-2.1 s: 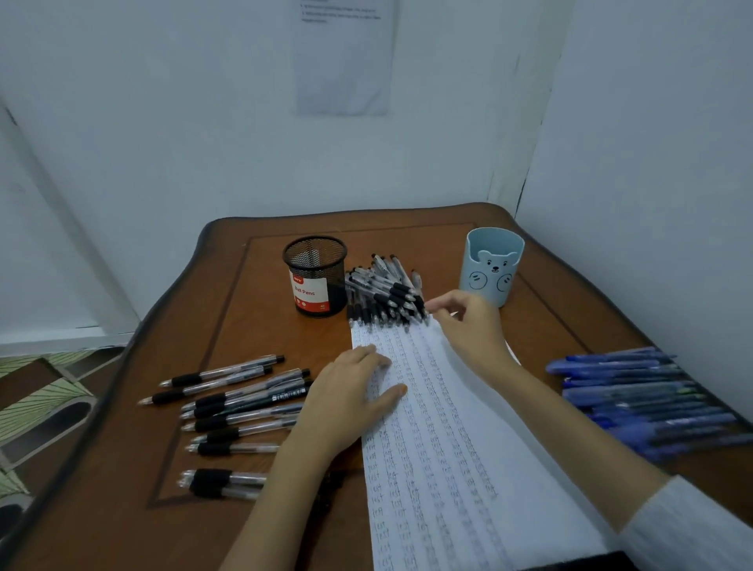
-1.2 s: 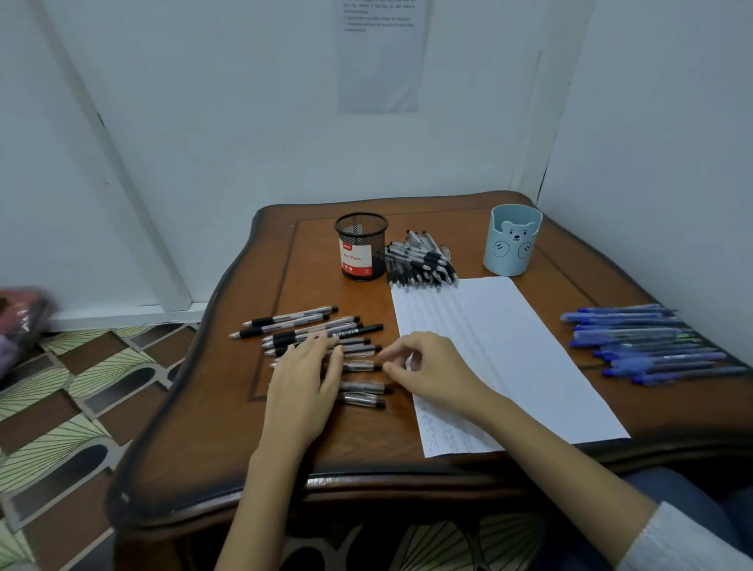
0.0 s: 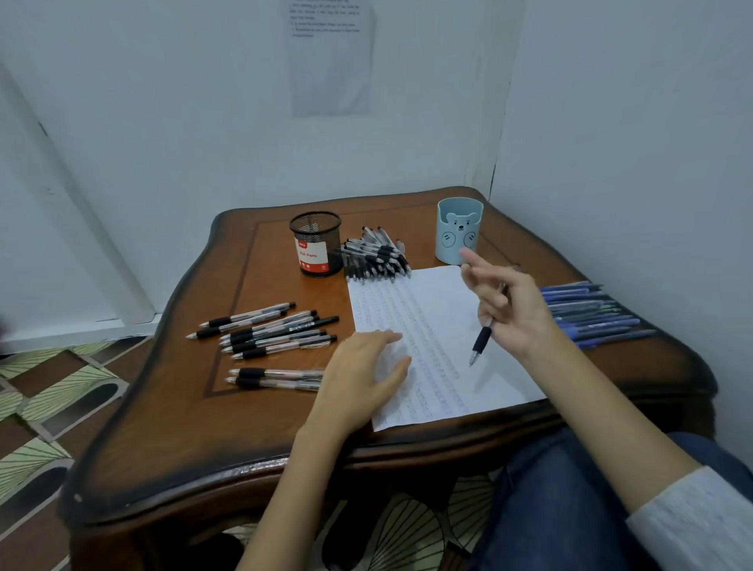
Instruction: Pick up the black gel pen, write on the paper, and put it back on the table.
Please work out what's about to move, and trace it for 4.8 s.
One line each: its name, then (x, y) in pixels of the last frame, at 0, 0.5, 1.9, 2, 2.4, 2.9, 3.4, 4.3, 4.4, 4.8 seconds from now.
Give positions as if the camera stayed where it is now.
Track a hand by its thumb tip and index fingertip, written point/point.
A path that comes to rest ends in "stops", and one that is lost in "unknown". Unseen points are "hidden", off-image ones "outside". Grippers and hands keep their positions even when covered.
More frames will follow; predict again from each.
clear pen with black grip: (488, 326) (509, 326) (499, 331) (499, 331) (502, 330) (504, 330) (511, 323) (474, 331) (450, 313) (415, 238)
left hand: (410, 357)/(404, 333) (430, 374)/(419, 340) (431, 376)/(418, 342) (431, 375)/(418, 342) (431, 375)/(418, 342) (433, 376)/(419, 343) (432, 376)/(419, 342) (422, 363)/(412, 338) (413, 348)/(403, 328) (393, 311)/(383, 299)
right hand: (475, 270)/(456, 259) (465, 309)/(488, 328) (461, 347)/(479, 359) (461, 348)/(479, 362) (463, 347)/(481, 358) (464, 346)/(482, 357) (483, 301)/(480, 323) (464, 323)/(444, 307) (440, 314)/(431, 305) (416, 247)/(411, 259)

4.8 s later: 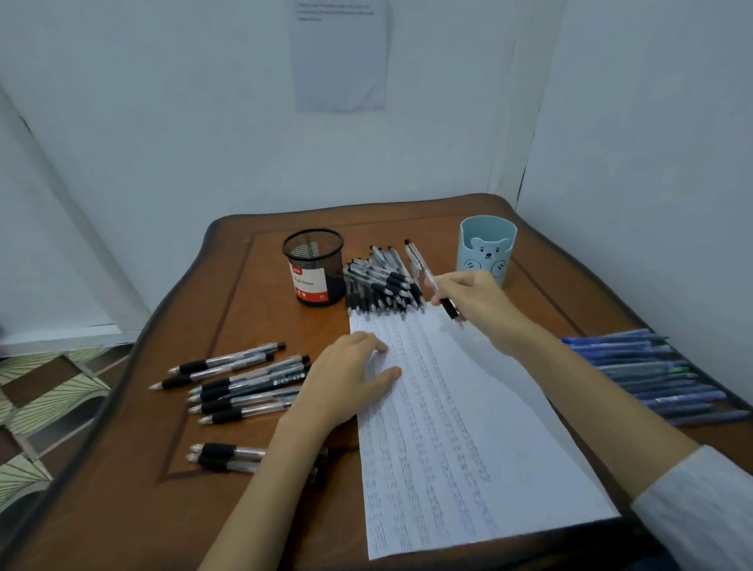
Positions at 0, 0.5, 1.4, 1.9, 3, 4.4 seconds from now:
clear pen with black grip: (433, 283) (392, 269) hidden hidden hidden hidden
clear pen with black grip: (241, 453) (241, 453) (241, 453) (290, 452) (550, 431) (537, 421)
left hand: (403, 366)/(390, 344) (401, 359)/(393, 325) (351, 368)/(355, 348) (273, 420)/(278, 394) (450, 470)/(438, 419) (454, 479)/(439, 420)
right hand: (434, 283)/(427, 296) (396, 264)/(395, 260) (404, 342)/(380, 340) (305, 454)/(306, 444) (531, 365)/(500, 384) (492, 427)/(525, 455)

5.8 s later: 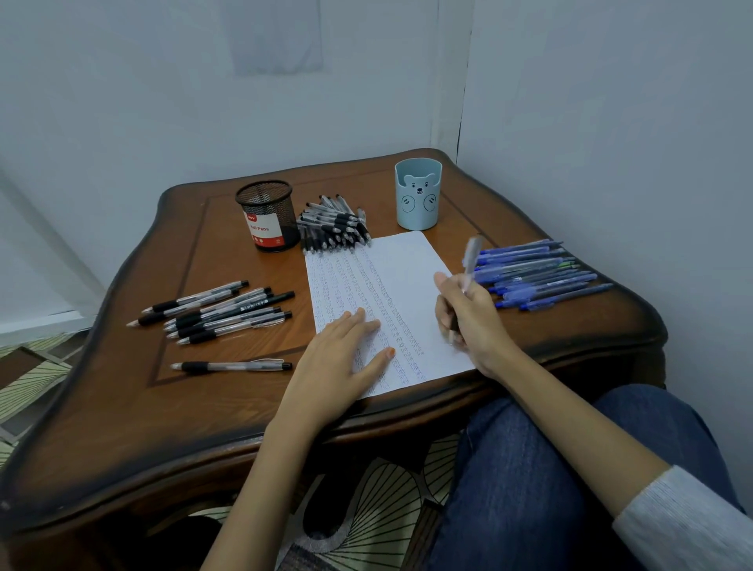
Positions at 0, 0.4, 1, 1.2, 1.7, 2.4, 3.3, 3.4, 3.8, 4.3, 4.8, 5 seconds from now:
clear pen with black grip: (464, 288) (446, 301) (391, 264) (381, 242) (354, 200) (340, 208) hidden hidden hidden hidden hidden hidden
clear pen with black grip: (232, 366) (232, 366) (232, 366) (232, 366) (232, 366) (232, 366) (232, 366) (232, 366) (264, 329) (403, 293) (452, 285) (461, 288)
left hand: (391, 348)/(382, 314) (372, 330)/(367, 305) (340, 281)/(336, 264) (334, 276)/(334, 260) (336, 270)/(335, 253) (337, 271)/(334, 255) (240, 309)/(243, 293) (222, 320)/(227, 305) (221, 324)/(233, 323) (290, 330)/(288, 315) (392, 348)/(378, 314) (394, 356)/(379, 315)
right hand: (436, 273)/(440, 297) (421, 281)/(423, 272) (360, 271)/(374, 254) (368, 230)/(373, 240) (353, 202)/(347, 197) (341, 199)/(341, 199) (293, 311)/(288, 318) (261, 344)/(269, 340) (277, 320)/(275, 319) (408, 231)/(389, 243) (449, 261)/(414, 285) (418, 279)/(427, 308)

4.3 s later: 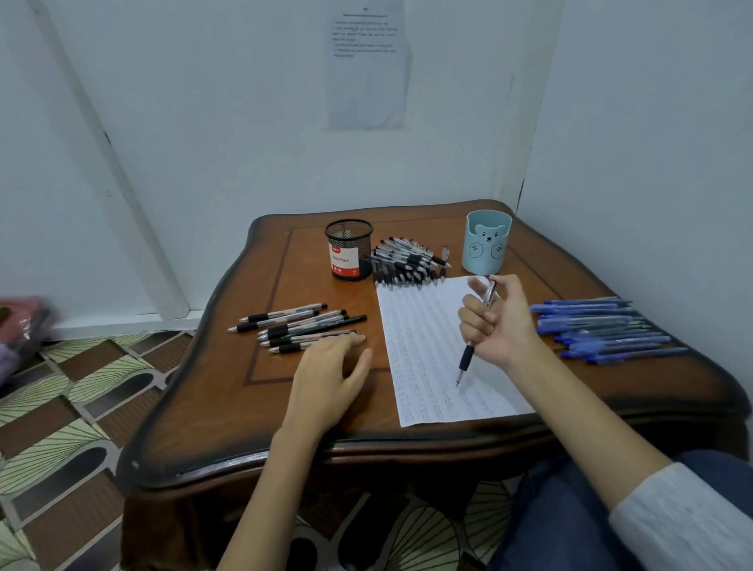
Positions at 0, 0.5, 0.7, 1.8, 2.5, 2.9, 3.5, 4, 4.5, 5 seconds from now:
clear pen with black grip: (476, 331) (523, 328) (532, 332) (526, 344) (524, 346) (524, 345) (513, 347) (480, 305) (441, 247) (421, 248)
left hand: (370, 351)/(367, 338) (461, 381)/(446, 347) (464, 388)/(447, 349) (466, 389)/(446, 350) (465, 389)/(446, 351) (466, 388)/(447, 349) (453, 368)/(442, 343) (422, 317)/(416, 303) (418, 305)/(417, 290) (417, 302)/(418, 294)
right hand: (485, 275)/(469, 284) (519, 307)/(485, 324) (490, 319)/(497, 347) (487, 358)/(508, 373) (488, 362)/(509, 374) (489, 363)/(509, 374) (502, 308)/(481, 323) (460, 275)/(458, 287) (438, 248)/(435, 246) (420, 246)/(421, 251)

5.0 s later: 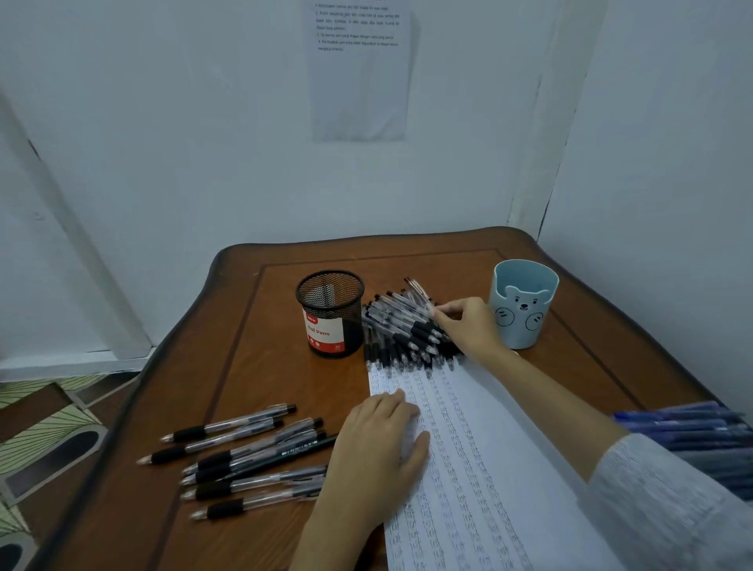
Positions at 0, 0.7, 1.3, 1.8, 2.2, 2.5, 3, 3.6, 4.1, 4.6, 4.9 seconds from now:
clear pen with black grip: (431, 310) (443, 319) hidden hidden hidden hidden hidden hidden hidden hidden hidden
all-black gel pen: (271, 461) (271, 461) (271, 461) (271, 461) (377, 411) (462, 405) (619, 521) outside outside outside (614, 561)
left hand: (431, 435)/(429, 394) (432, 435)/(430, 398) (396, 417)/(396, 399) (284, 439)/(289, 422) (283, 440)/(295, 423) (342, 451)/(346, 431) (482, 539)/(469, 483) (495, 556)/(469, 488) (494, 556)/(468, 488) (496, 556)/(469, 490) (455, 561)/(452, 523)
right hand: (429, 308)/(430, 312) (457, 313)/(446, 320) (448, 348)/(426, 353) (335, 434)/(328, 417) (405, 358)/(400, 370) (458, 396)/(490, 398) (525, 463)/(561, 513) (564, 545)/outside (561, 552)/outside (559, 552)/outside (538, 502)/(554, 544)

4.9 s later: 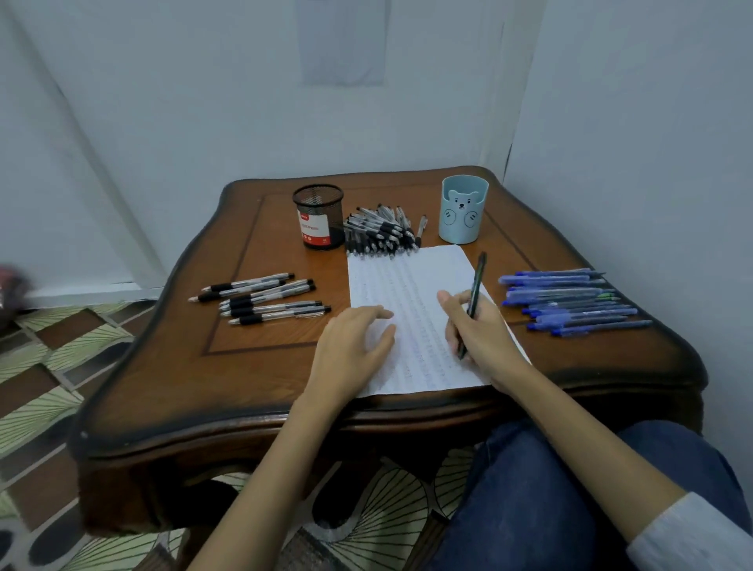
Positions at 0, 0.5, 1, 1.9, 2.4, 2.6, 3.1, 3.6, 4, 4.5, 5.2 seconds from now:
all-black gel pen: (472, 305) (116, 438) outside hidden hidden hidden hidden hidden hidden hidden hidden
clear pen with black grip: (248, 283) (248, 283) (248, 283) (248, 283) (248, 283) (248, 283) (255, 277) (373, 238) (433, 266) (483, 286) (497, 321)
left hand: (391, 325)/(392, 312) (90, 443)/(102, 425) outside (136, 350)/(151, 337) (261, 280)/(265, 273) (266, 283)/(270, 274) (269, 283)/(270, 273) (284, 285)/(292, 274) (374, 289)/(381, 281) (423, 322)/(415, 297) (425, 326)/(417, 298)
right hand: (440, 291)/(448, 314) (154, 388)/(154, 394) outside (215, 327)/(196, 330) (316, 275)/(307, 275) (300, 264)/(298, 262) (290, 265)/(290, 271) (386, 187)/(375, 198) (431, 216)/(420, 216) (452, 272)/(462, 292) (463, 332)/(482, 344)

